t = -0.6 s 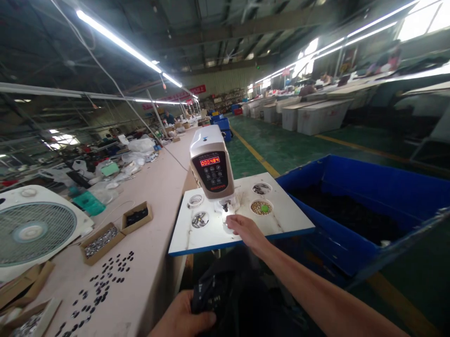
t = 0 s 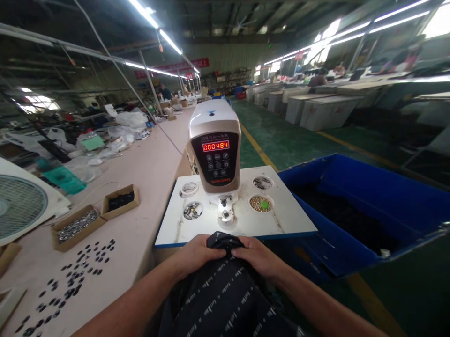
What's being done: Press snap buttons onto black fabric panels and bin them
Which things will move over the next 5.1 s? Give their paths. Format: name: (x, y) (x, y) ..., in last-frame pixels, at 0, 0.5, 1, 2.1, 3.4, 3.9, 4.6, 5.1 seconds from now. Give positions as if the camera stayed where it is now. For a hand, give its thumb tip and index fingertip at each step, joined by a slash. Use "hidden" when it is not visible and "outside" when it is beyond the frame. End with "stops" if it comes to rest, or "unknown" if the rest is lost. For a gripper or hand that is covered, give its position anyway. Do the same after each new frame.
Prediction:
black printed fabric panel: (224, 286) (235, 261) (234, 248) (231, 246) hidden hidden hidden hidden
left hand: (229, 254)/(230, 252) (228, 220)/(228, 221) (226, 211)/(227, 210) (224, 210)/(221, 213) outside unknown
right hand: (233, 252)/(228, 253) (229, 212)/(232, 219) (227, 203)/(228, 206) (227, 205)/(230, 204) unknown

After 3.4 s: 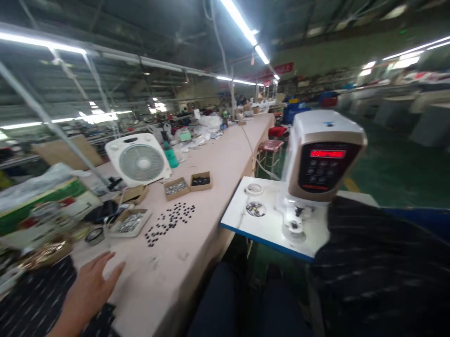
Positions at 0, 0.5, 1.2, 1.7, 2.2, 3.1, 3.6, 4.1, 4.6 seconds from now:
black printed fabric panel: (39, 300) outside outside outside outside outside outside outside outside
left hand: (122, 269)/(123, 259) outside outside/(169, 319) (170, 282)/(175, 268) outside/(188, 282) outside/(191, 319) (179, 325)/(194, 316) (181, 317)/(191, 310) (176, 323)/(187, 316)

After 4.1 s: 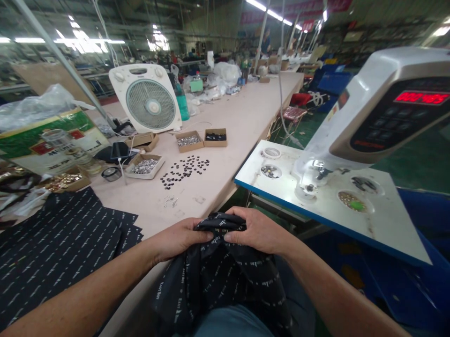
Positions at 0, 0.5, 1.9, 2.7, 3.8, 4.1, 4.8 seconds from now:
black printed fabric panel: (219, 267) (217, 261) (233, 243) (236, 295) (243, 292) (239, 281) (240, 278)
small snap button: hidden hidden (201, 167) (239, 267) (243, 271) hidden hidden
left hand: (215, 238)/(220, 236) (210, 242)/(215, 240) (214, 251)/(210, 251) (229, 284)/(236, 280) (230, 275)/(239, 275) (228, 277)/(236, 276) (246, 283)/(245, 281)
right hand: (226, 237)/(222, 224) (220, 231)/(211, 220) (203, 172)/(202, 175) (242, 273)/(241, 270) (249, 296)/(244, 267) (249, 289)/(237, 258) (247, 272)/(243, 257)

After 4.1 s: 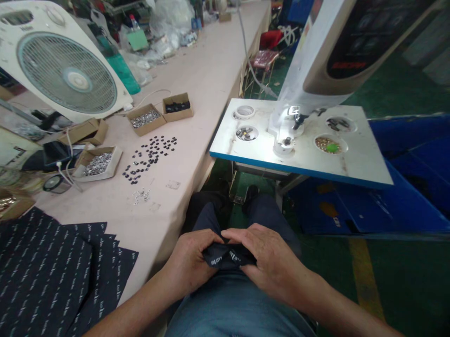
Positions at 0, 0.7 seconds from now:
left hand: (216, 255)/(224, 253) (233, 259)/(233, 254)
right hand: (237, 261)/(221, 236) (232, 247)/(227, 232)

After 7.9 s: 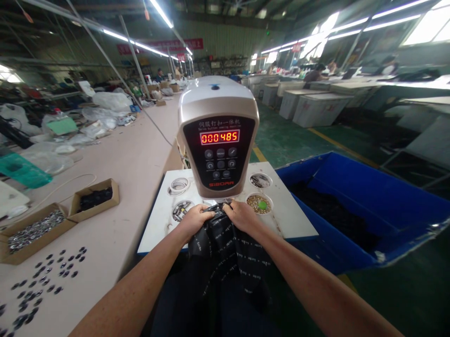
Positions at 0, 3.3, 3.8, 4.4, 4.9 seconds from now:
left hand: (216, 214)/(214, 213) outside outside outside unknown
right hand: (223, 205)/(224, 208) outside outside outside outside

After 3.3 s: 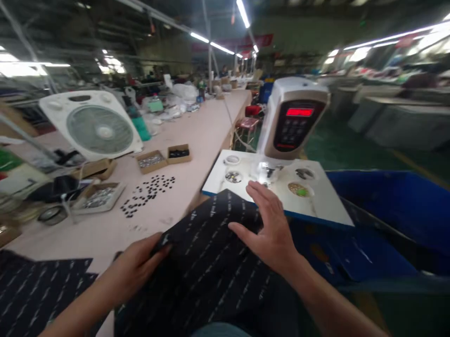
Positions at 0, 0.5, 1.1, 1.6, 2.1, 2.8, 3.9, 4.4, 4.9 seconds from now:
black printed fabric panel: (207, 262) (177, 280) (182, 259) (182, 267) (176, 271) (177, 283) (193, 250) (195, 261) (197, 273)
small snap button: hidden hidden hidden hidden hidden hidden hidden (126, 214) (176, 242)
left hand: (168, 251)/(165, 252) (166, 269)/(176, 256) (168, 240)/(180, 232) (173, 252)/(182, 247) (165, 276)/(169, 228) (175, 259)/(181, 262) (184, 271)/(183, 272) (193, 270)/(189, 276) (179, 282)/(181, 280)
right hand: (231, 221)/(240, 187) (192, 233)/(196, 239) (189, 224)/(190, 225) (183, 250)/(185, 244) (181, 245)/(180, 247) (182, 243)/(181, 247) (142, 214)/(140, 214) (128, 212)/(130, 216) (174, 240)/(179, 236)

